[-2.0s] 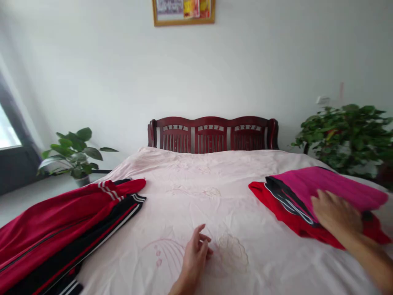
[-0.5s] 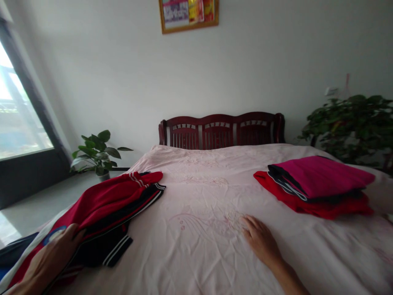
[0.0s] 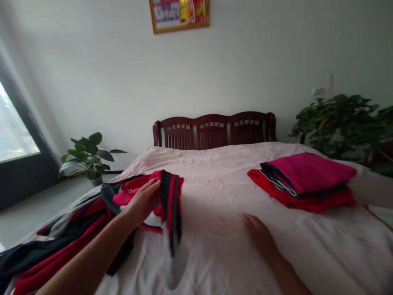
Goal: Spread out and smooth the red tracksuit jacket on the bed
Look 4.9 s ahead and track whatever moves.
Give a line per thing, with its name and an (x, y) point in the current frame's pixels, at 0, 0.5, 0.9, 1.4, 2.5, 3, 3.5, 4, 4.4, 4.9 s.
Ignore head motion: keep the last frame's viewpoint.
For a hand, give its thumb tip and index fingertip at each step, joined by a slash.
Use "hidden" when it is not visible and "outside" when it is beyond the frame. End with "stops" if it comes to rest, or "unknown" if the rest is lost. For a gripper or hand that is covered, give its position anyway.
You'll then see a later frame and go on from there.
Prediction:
red, white and navy tracksuit jacket: (147, 203) (189, 215) (189, 215) (189, 215) (189, 215) (190, 215) (189, 216) (190, 218) (185, 224) (186, 225)
left hand: (160, 182)/(165, 179) (172, 230)/(174, 217) (172, 234)/(174, 219) (168, 237)/(174, 219) (167, 237)/(174, 220) (167, 237)/(174, 220) (166, 237)/(175, 220) (164, 230)/(170, 220) (156, 222)/(159, 218) (154, 225)/(157, 224)
right hand: (247, 220)/(242, 215) (254, 216)/(249, 213) (252, 221)/(246, 216) (251, 222)/(245, 218) (248, 221)/(243, 217) (243, 224)/(242, 213) (246, 225)/(240, 217) (243, 235)/(236, 234) (232, 281)/(216, 280) (229, 217)/(223, 218)

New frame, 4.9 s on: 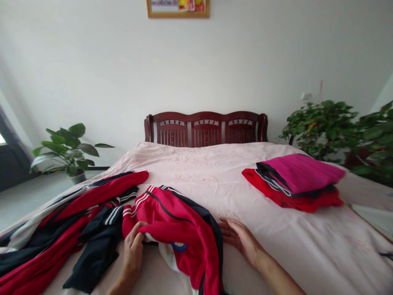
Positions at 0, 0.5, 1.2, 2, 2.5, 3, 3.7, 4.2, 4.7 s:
red, white and navy tracksuit jacket: (179, 226) (185, 230) (200, 232) stops
left hand: (145, 230)/(148, 227) (149, 234)/(153, 235) (158, 235)/(163, 224) (155, 242)/(164, 229) stops
right hand: (227, 218)/(220, 219) (191, 211)/(191, 215) unknown

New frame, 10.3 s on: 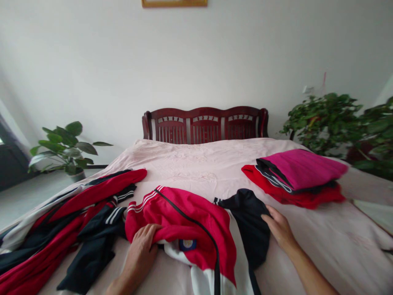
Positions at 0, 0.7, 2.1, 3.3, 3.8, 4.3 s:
red, white and navy tracksuit jacket: (198, 232) (198, 232) (193, 233) (202, 232) (198, 192) (187, 199)

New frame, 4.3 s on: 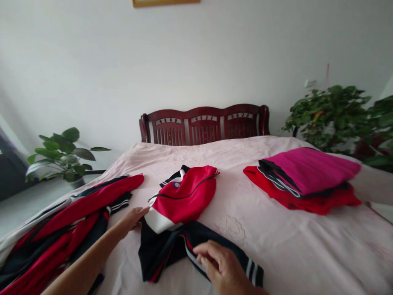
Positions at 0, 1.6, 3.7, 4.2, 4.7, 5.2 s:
red, white and navy tracksuit jacket: (184, 209) (221, 231) (194, 222) stops
left hand: (155, 204)/(151, 212) (201, 286)/(207, 258) (145, 180)/(148, 178) unknown
right hand: (201, 266)/(192, 254) (302, 226)/(282, 216) unknown

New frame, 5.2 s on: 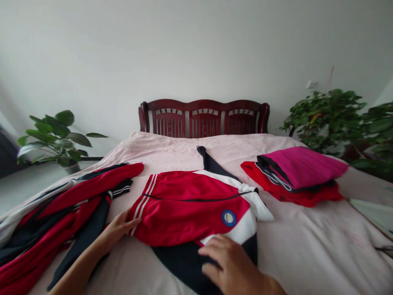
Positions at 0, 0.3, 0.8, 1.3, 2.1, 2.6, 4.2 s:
left hand: (144, 216)/(146, 209) (140, 211)/(139, 208) (145, 202)/(148, 197) (163, 188)/(163, 186) (169, 190)/(169, 181) (177, 175)/(179, 171) (159, 180)/(159, 181)
right hand: (208, 256)/(201, 246) (207, 266)/(195, 261) (201, 270)/(187, 256) (201, 262)/(198, 263) (197, 168)/(198, 166) (192, 194)/(189, 191) (208, 139)/(209, 136)

